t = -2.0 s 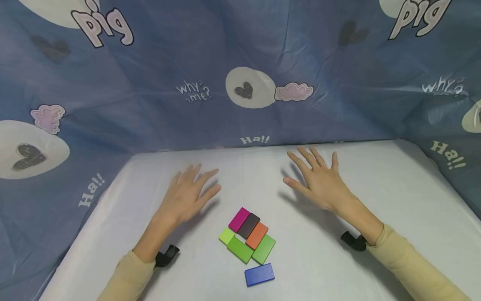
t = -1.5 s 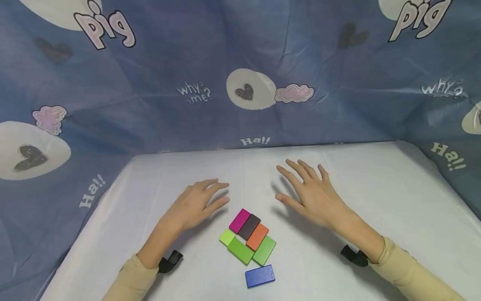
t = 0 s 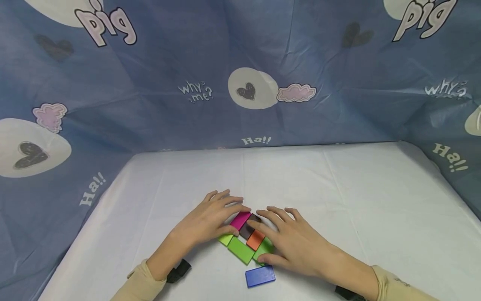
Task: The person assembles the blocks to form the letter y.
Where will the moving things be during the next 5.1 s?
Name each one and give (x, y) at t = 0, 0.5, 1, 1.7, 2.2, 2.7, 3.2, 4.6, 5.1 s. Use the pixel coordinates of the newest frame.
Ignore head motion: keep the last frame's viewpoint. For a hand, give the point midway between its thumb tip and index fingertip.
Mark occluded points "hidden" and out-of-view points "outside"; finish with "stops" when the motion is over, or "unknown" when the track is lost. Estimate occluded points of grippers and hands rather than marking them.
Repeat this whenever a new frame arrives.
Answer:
magenta rectangular block: (240, 221) (240, 221) (240, 221) (232, 207) (228, 204) (227, 202) (221, 191) (215, 173) (215, 174)
green rectangular block: (264, 249) (263, 252) (264, 252) (276, 242) (277, 241) (279, 238) (279, 237) (278, 232) (274, 212)
left hand: (239, 221) (238, 223) (238, 222) (230, 208) (225, 206) (223, 202) (217, 192) (210, 175) (211, 175)
right hand: (248, 238) (245, 243) (246, 244) (264, 240) (268, 242) (273, 238) (274, 238) (272, 231) (268, 213)

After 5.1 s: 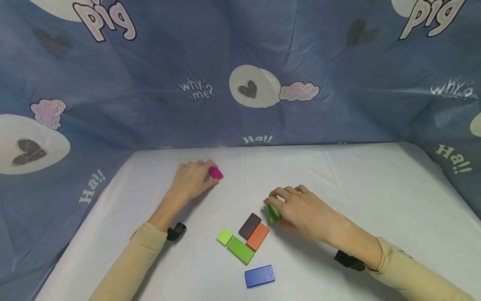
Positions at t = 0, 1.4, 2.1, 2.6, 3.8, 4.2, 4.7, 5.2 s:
green rectangular block: (274, 212) (234, 191) (225, 186) stops
left hand: (212, 174) (210, 174) (210, 174) (210, 174) (214, 182) stops
right hand: (268, 213) (229, 192) (222, 190) (221, 189) (221, 189) (223, 190) (222, 213) (218, 236)

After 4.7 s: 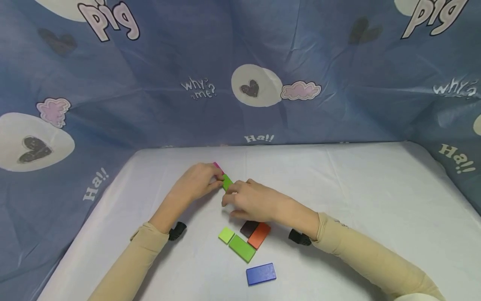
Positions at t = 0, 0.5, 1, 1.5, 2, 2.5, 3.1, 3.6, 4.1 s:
small lime square block: (226, 235) (226, 235) (222, 237) (222, 238) (221, 239) (220, 240) (226, 213) (233, 198) (232, 196)
right hand: (223, 211) (219, 234) (218, 240) (218, 240) (217, 241) (217, 242) (224, 213) (229, 199) (230, 199)

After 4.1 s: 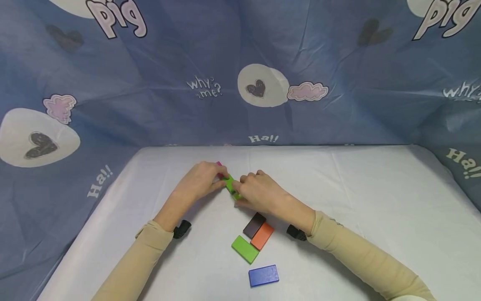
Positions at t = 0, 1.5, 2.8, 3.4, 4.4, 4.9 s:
dark brown rectangular block: (255, 225) (255, 225) (255, 225) (250, 227) (252, 219) (256, 206)
right hand: (234, 199) (233, 194) (243, 217) (246, 228) (249, 219) (253, 206)

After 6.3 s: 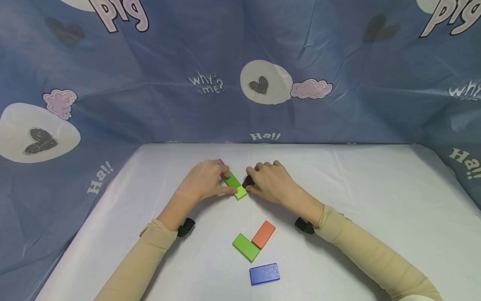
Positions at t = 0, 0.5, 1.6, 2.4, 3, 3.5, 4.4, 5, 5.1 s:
right hand: (244, 182) (243, 183) (242, 186) (242, 187) (241, 186) (241, 185) (242, 185) (242, 189) (242, 193)

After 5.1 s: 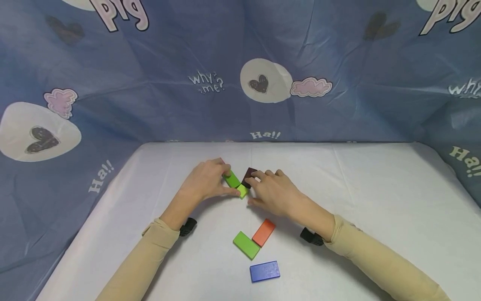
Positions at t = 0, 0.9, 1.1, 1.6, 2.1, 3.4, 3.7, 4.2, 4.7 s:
right hand: (242, 192) (248, 233) (252, 236) (255, 237) (258, 235) (265, 231) stops

